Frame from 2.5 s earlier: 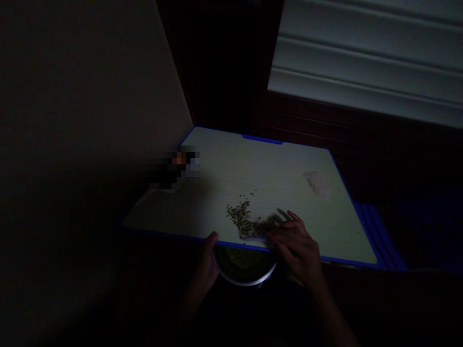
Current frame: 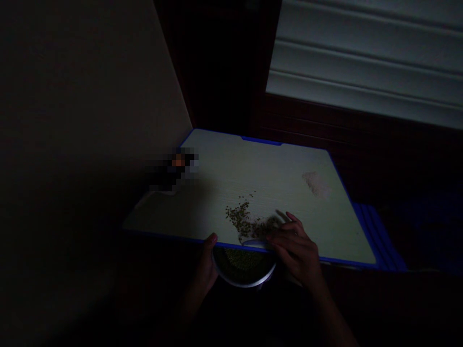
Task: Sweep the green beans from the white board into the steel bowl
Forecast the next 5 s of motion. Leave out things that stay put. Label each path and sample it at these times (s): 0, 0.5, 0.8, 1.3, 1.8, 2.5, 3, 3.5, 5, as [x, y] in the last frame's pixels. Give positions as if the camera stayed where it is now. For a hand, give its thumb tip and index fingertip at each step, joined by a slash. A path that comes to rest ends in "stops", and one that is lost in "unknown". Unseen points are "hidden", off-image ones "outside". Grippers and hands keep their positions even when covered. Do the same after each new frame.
small spoon: [257, 243] [259, 231] [259, 230] [257, 242] [256, 242] [255, 240] [254, 239] [254, 240] [290, 215]
right hand: [274, 245]/[267, 243] [273, 243]/[267, 238] [272, 245]/[265, 240] [275, 245]/[267, 242] [273, 247]/[266, 243] [272, 244]/[265, 241] [272, 244]/[264, 242] [273, 246]/[266, 244] [307, 224]/[304, 217]

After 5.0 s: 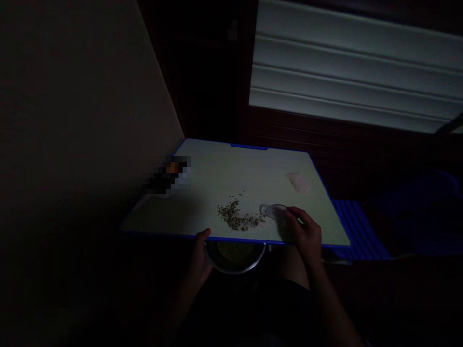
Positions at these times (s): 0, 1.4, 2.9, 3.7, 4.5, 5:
small spoon: [273, 209] [269, 215] [252, 216] [251, 219] [270, 225] [270, 227]
right hand: [288, 215]/[286, 211] [281, 221]/[278, 213] [262, 219]/[260, 214] [264, 220]/[261, 217] [283, 227]/[280, 228] [282, 229]/[280, 229]

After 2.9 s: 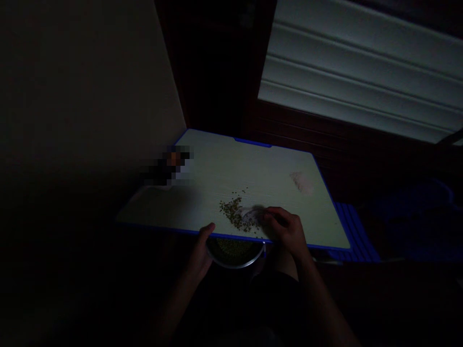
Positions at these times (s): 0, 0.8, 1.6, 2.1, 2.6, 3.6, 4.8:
small spoon: [255, 213] [254, 217] [273, 224] [274, 226] [270, 231] [267, 232] [263, 228]
right hand: [266, 217]/[263, 212] [268, 219]/[265, 215] [287, 227]/[284, 227] [287, 228]/[284, 229] [284, 230]/[281, 228] [282, 233]/[279, 230] [278, 230]/[273, 225]

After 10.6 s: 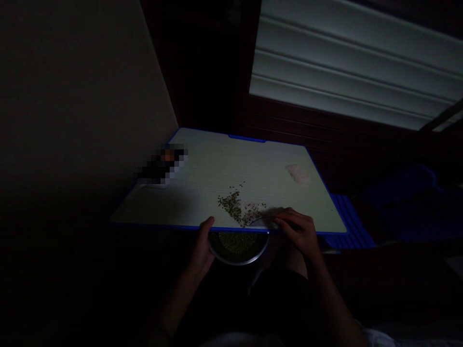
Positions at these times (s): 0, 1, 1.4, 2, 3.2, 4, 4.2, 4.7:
small spoon: [263, 222] [256, 215] [256, 220] [258, 225] [258, 215] [254, 222] stops
right hand: [276, 222]/[271, 219] [271, 219]/[267, 217] [270, 220]/[265, 218] [272, 220]/[267, 219] [273, 217]/[268, 216] [269, 223]/[263, 220] stops

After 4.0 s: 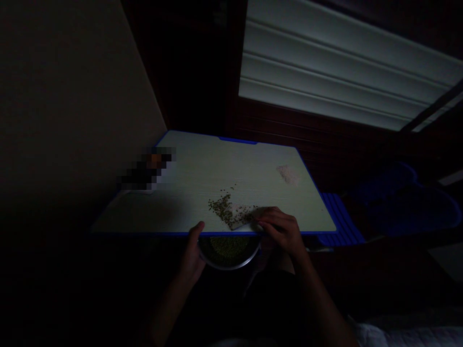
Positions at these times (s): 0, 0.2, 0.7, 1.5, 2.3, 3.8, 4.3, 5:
small spoon: [245, 226] [245, 227] [244, 227] [243, 228] [246, 220] [247, 192] [244, 195] [246, 203]
left hand: [204, 224]/[211, 221] [204, 225]/[212, 222] [204, 225]/[211, 223] [204, 224]/[211, 223] [204, 224]/[212, 221] [201, 230]/[207, 227] [201, 230]/[204, 229] [204, 226]/[208, 225]
right hand: [261, 226]/[255, 223] [260, 226]/[254, 223] [260, 226]/[252, 224] [260, 227]/[253, 224] [266, 220]/[261, 219] [261, 192]/[258, 193] [259, 195]/[255, 194] [257, 201]/[253, 201]

